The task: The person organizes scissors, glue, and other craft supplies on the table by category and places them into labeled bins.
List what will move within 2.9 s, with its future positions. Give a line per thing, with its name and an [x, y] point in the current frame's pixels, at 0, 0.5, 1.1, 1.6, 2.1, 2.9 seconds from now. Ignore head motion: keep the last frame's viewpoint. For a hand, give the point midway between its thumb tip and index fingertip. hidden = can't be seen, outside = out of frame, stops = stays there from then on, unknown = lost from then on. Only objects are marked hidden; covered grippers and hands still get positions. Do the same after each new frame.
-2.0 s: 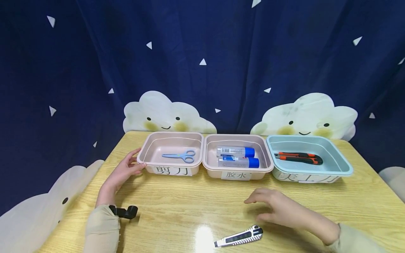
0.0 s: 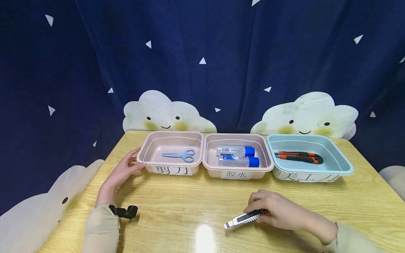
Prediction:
black and white utility knife: [246, 219] [262, 192] [275, 175] [284, 159] [291, 153] [298, 161]
right hand: [251, 218] [267, 192] [278, 176] [284, 160] [294, 154] [304, 161]

